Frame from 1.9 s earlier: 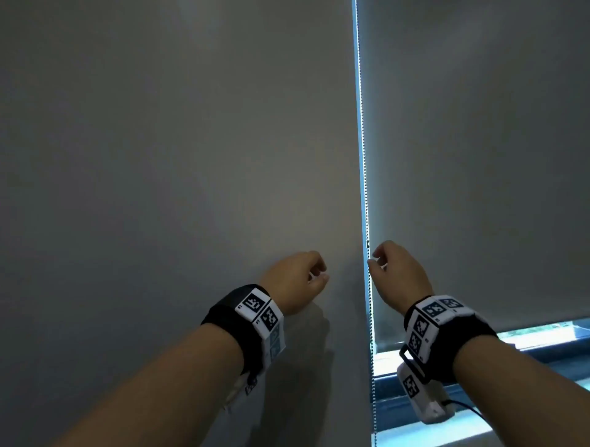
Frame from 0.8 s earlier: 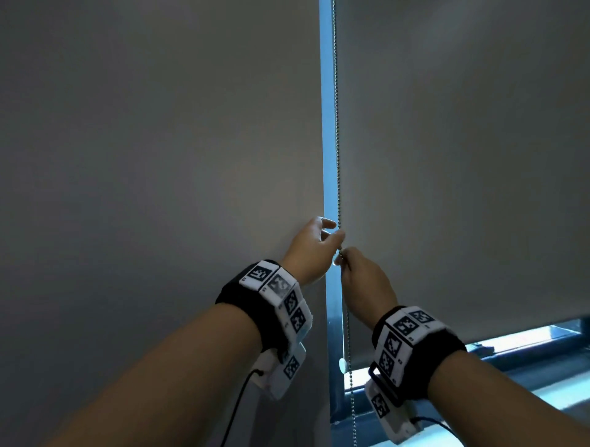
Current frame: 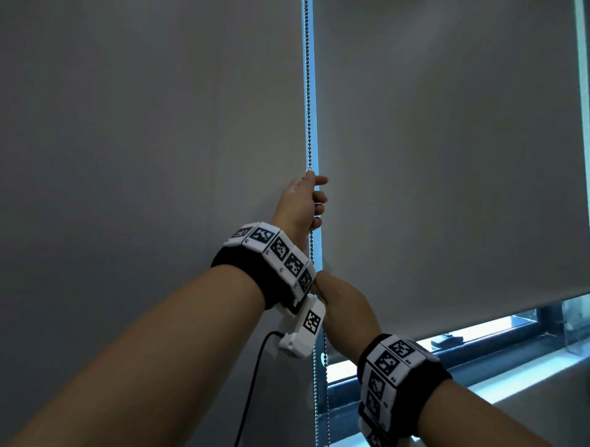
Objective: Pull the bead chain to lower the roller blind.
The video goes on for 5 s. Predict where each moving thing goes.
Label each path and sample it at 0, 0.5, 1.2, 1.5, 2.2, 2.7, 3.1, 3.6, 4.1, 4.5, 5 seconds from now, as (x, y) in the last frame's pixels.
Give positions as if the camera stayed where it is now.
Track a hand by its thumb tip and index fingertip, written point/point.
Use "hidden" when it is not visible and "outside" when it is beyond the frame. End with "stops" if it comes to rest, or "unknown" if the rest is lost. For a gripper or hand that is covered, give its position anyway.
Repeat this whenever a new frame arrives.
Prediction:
metal bead chain: (312, 226) (315, 231) (333, 220) (329, 211) (316, 226) (317, 221) (324, 213) (315, 219) (310, 216) (317, 218) (319, 199)
gray roller blind: (152, 212) (146, 211) (126, 201) (125, 205) (135, 204) (134, 203) (134, 204) (133, 203) (136, 200) (133, 186) (116, 161)
left hand: (308, 171)/(327, 181) (317, 181)/(318, 188) (335, 242)/(343, 260) (343, 274)/(342, 296) (318, 154)/(332, 168) (319, 237)/(323, 254) (336, 270)/(342, 287) (309, 178)/(334, 196) (310, 172)/(308, 196) (318, 237)/(319, 264) (330, 275)/(339, 302)
right hand: (317, 291)/(318, 300) (327, 270)/(320, 280) (317, 188)/(313, 184) (320, 200)/(326, 227) (309, 275)/(314, 290) (333, 234)/(324, 242) (316, 188)/(317, 215) (308, 248)/(310, 276) (307, 314)/(310, 331) (325, 230)/(313, 238) (313, 189)/(318, 216)

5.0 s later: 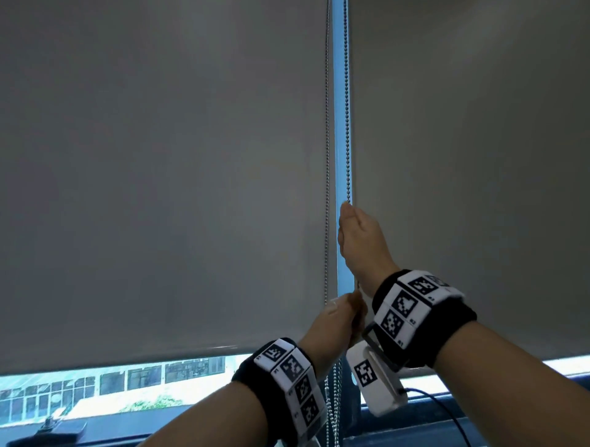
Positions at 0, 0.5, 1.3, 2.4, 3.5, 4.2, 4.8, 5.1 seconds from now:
metal bead chain: (349, 212) (339, 231) (347, 233) (340, 239) (337, 247) (335, 243) (344, 230) (337, 242)
gray roller blind: (166, 180) (165, 147) (162, 109) (169, 63) hidden hidden hidden hidden
left hand: (361, 289)/(370, 318) (339, 184)/(358, 194) (349, 267)/(354, 289) (340, 203)/(345, 215) (345, 181)/(354, 190) (337, 244)/(343, 262) (344, 283)/(369, 312) (334, 199)/(363, 222)
right hand: (344, 202)/(347, 229) (332, 283)/(331, 312) (338, 194)/(330, 198) (351, 259)/(324, 280) (330, 270)/(332, 301) (349, 241)/(332, 246) (342, 228)/(345, 261) (330, 264)/(323, 294)

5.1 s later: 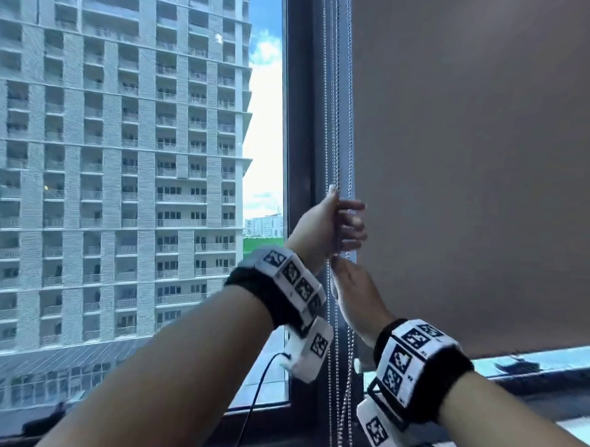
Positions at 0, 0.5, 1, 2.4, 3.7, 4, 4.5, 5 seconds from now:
metal bead chain: (336, 230) (335, 228) (339, 227) (342, 226) (335, 218) (342, 225) (361, 207) (346, 225)
left hand: (333, 187)/(363, 210) (336, 165)/(338, 183) (347, 256)/(344, 279) (343, 221)/(341, 250) (339, 218)/(340, 240) (345, 239)/(342, 265) (325, 245)/(330, 257) (343, 241)/(353, 253)
right hand: (329, 254)/(322, 284) (332, 267)/(315, 278) (336, 182)/(325, 196) (348, 199)/(333, 204) (351, 256)/(329, 273) (346, 195)/(331, 197) (358, 194)/(346, 206) (334, 215)/(335, 228)

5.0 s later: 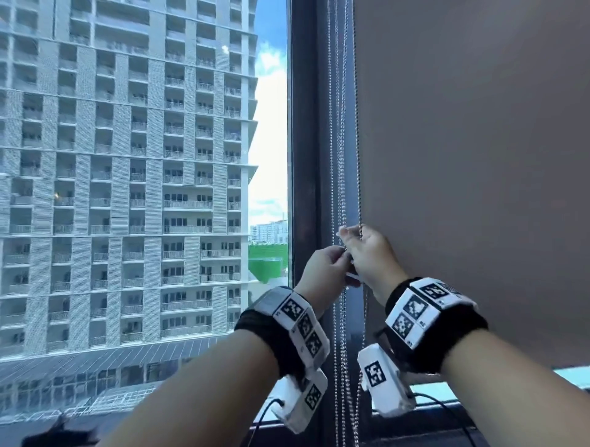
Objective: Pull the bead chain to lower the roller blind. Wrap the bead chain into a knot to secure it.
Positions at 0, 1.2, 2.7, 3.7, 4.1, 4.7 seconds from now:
metal bead chain: (352, 235) (357, 249) (360, 208) (358, 209) (349, 223) (354, 220)
left hand: (350, 252)/(360, 264) (354, 243)/(363, 245) (345, 210)/(359, 211) (343, 200)/(352, 214) (327, 220)/(325, 242) (332, 241)/(326, 260)
right hand: (340, 226)/(340, 238) (362, 263)/(356, 257) (360, 205)/(354, 207) (366, 204)/(357, 211) (354, 210)/(351, 225) (357, 207)/(359, 224)

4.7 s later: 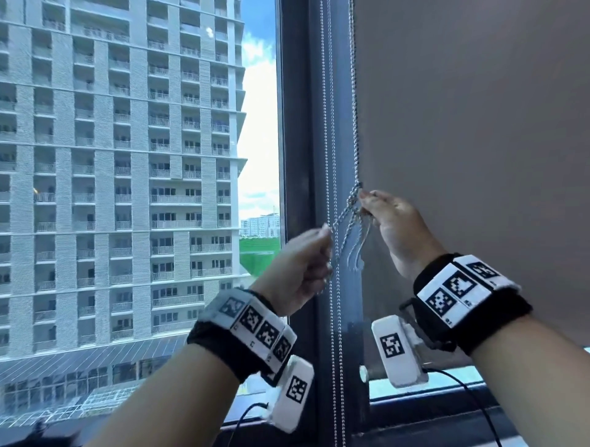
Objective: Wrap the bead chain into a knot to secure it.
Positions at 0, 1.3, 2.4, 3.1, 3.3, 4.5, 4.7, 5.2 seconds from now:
metal bead chain: (353, 203) (339, 204) (356, 215) (356, 219) (352, 216) (350, 220) (349, 217) (356, 206)
left hand: (329, 226)/(323, 247) (322, 330)/(306, 337) (365, 181)/(365, 192) (364, 192)/(359, 196) (363, 187)/(358, 195) (354, 225)/(353, 234) (352, 223)/(349, 239) (351, 204)/(350, 222)
right hand: (356, 190)/(359, 207) (332, 202)/(339, 210) (355, 241)/(339, 252) (365, 229)/(357, 239) (349, 235)/(352, 242) (344, 235)/(343, 244) (349, 217)/(358, 219) (362, 183)/(361, 213)

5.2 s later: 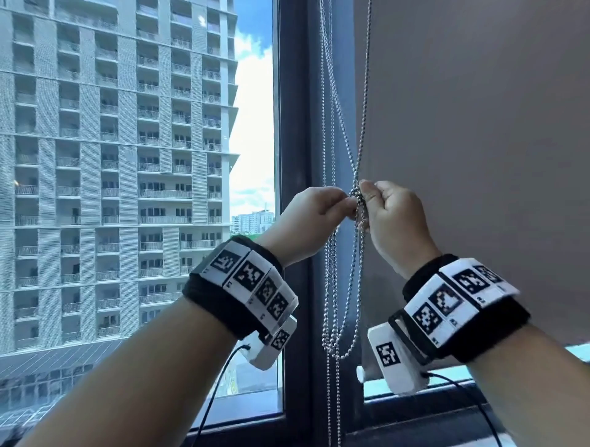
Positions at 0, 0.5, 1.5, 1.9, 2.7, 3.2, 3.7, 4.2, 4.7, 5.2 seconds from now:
metal bead chain: (358, 201) (352, 193) (367, 199) (351, 210) (346, 192) (352, 181) (356, 169) (355, 169) (357, 183) (350, 184)
left hand: (353, 198)/(351, 218) (343, 177)/(344, 200) (343, 237)/(342, 255) (355, 265)/(354, 281) (349, 191)/(349, 194) (353, 171)/(367, 165) (352, 171)/(349, 176) (347, 172)/(349, 177) (353, 179)/(359, 185) (348, 168)/(356, 180)
right hand: (364, 177)/(362, 208) (357, 188)/(351, 197) (376, 200)/(373, 199) (350, 222)/(351, 211) (379, 234)/(370, 236) (357, 168)/(346, 160) (360, 177)/(357, 160) (354, 165)/(362, 156) (366, 174)/(371, 160) (367, 189)/(365, 188)

